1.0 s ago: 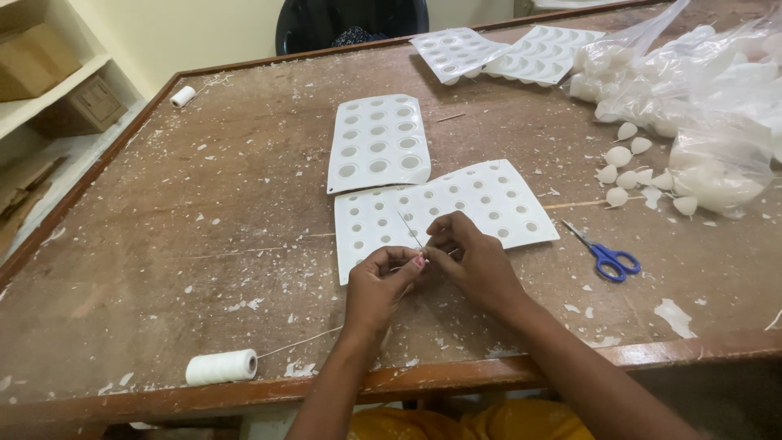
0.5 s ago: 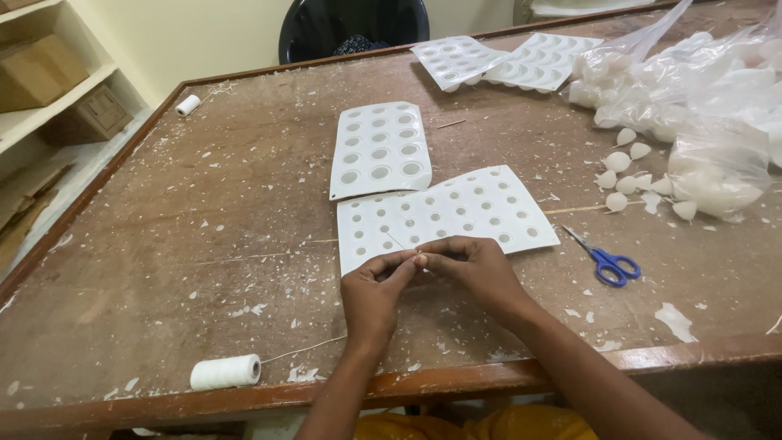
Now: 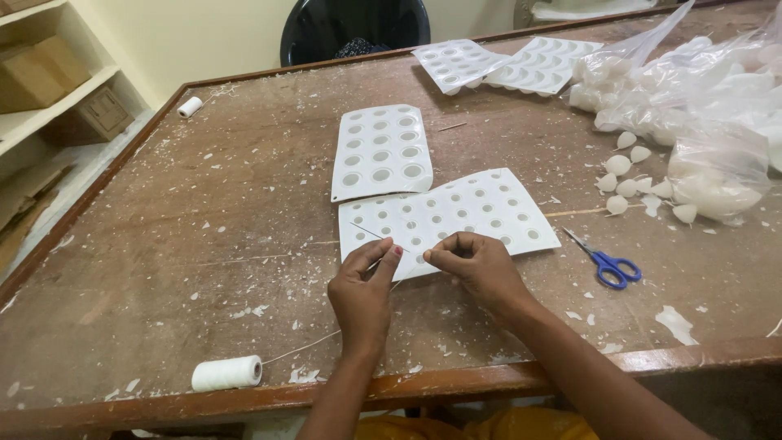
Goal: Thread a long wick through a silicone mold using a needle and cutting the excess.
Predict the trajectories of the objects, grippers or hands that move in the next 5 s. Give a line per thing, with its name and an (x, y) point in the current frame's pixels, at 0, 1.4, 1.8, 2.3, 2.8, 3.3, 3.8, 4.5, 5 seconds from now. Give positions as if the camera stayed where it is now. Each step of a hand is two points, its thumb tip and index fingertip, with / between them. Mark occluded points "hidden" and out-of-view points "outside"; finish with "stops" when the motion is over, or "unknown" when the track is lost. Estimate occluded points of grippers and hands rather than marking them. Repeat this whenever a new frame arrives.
long thin metal needle: (380, 237) (414, 235) (404, 235) (380, 234) (402, 237) (387, 246) (390, 244) (393, 245) (396, 247)
white wick string: (398, 284) (402, 290) (403, 290) (404, 299) (401, 294) (400, 298) (404, 300) stops
left hand: (398, 253)/(395, 245) (412, 257)/(419, 251) (411, 255)/(418, 253) (394, 250)/(392, 243) (405, 261)/(393, 239) (398, 251)/(394, 247) stops
right hand: (429, 254)/(435, 260) (428, 257)/(426, 258) (426, 257)/(424, 256) (427, 263)/(418, 264) (420, 268)/(416, 269) (423, 262)/(420, 266) (425, 262)/(421, 268) (418, 275)/(420, 269) (418, 274)/(423, 271)

